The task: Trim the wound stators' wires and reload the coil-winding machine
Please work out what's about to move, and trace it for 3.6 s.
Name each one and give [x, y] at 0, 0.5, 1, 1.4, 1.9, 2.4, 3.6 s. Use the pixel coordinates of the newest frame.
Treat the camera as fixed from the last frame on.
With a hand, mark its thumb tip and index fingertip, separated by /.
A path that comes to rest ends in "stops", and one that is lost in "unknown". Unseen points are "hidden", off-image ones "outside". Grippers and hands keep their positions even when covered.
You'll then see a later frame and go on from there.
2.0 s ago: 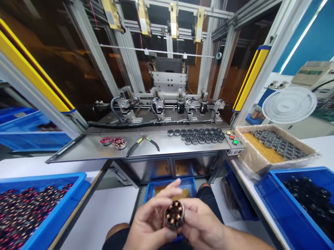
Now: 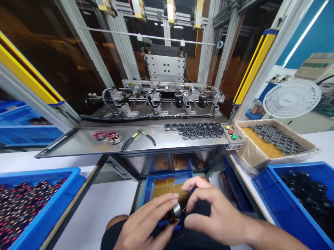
copper-wound stator: [175, 211] [162, 223] [104, 238] [79, 231] [89, 237] [138, 214] [133, 217]
green-handled wire cutters: [139, 137] [139, 137] [139, 137] [134, 135] [151, 139] [170, 233] [163, 235]
left hand: [170, 219]/[179, 202] [161, 233]/[167, 217] [100, 237]/[98, 220] [69, 235]/[80, 219] [76, 240]/[93, 220] [137, 219]/[138, 201] [130, 223]/[131, 215]
right hand: [186, 216]/[191, 215] [175, 237]/[179, 216] [133, 184]/[136, 177] [125, 142]/[137, 134] [147, 149]/[149, 141] outside/[161, 226] outside/[156, 222]

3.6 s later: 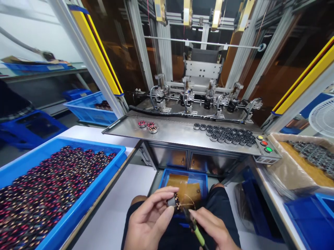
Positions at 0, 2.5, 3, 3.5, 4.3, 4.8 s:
copper-wound stator: [173, 201] [178, 208] [176, 208] [177, 207] hidden hidden
green-handled wire cutters: [195, 227] hidden hidden [196, 225] [197, 192] [173, 124]
left hand: [171, 206]/[171, 198] [167, 217]/[170, 211] [167, 216]/[169, 210] [168, 214]/[170, 208] unknown

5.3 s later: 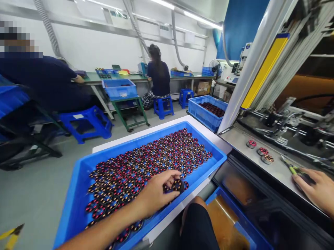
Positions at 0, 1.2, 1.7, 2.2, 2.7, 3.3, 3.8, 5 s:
green-handled wire cutters: [294, 170] [299, 175] [333, 192] stops
red-wound stator: [252, 144] [252, 146] [331, 249] outside outside outside outside outside
left hand: [175, 191]/[182, 178] [264, 153]/[254, 139] outside unknown
right hand: [294, 175]/[296, 173] [296, 177]/[300, 173] outside unknown

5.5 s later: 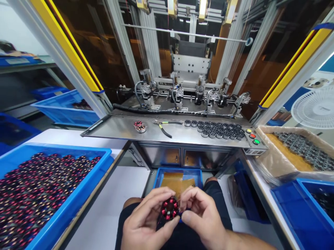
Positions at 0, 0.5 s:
red-wound stator: [170, 209] [173, 215]
right hand: [183, 212]/[184, 206] [190, 207]/[190, 217]

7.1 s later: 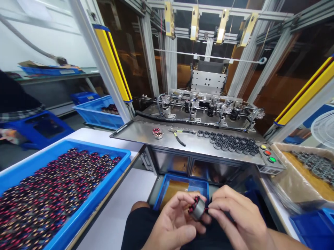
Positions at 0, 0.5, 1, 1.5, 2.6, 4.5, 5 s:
red-wound stator: [197, 208] [191, 210] [200, 218] [203, 215] [202, 209] hidden [145, 203]
left hand: [191, 233]/[191, 208] [191, 223]/[201, 209] [194, 209]/[209, 217] [199, 227]/[201, 204] [191, 220]/[182, 182] unknown
right hand: [213, 210]/[209, 217] [212, 212]/[209, 221] [214, 209]/[212, 218] [219, 207]/[216, 217] [203, 228]/[199, 204] [197, 174]/[196, 171] [176, 141]/[177, 134]

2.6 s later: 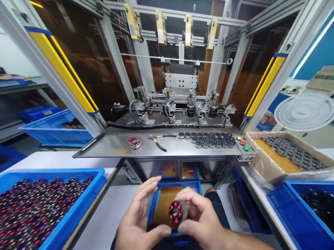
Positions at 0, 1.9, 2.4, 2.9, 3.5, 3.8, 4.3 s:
green-handled wire cutters: [158, 140] [158, 140] [157, 139] [168, 148] [184, 236] stops
red-wound stator: [177, 212] hidden [117, 223] [123, 226] [156, 215] stops
right hand: [178, 231]/[175, 207] [176, 177]/[174, 174] [156, 147]/[157, 140] [167, 149]/[164, 148] outside/[174, 221] outside/[174, 221] [188, 247]/[172, 221]

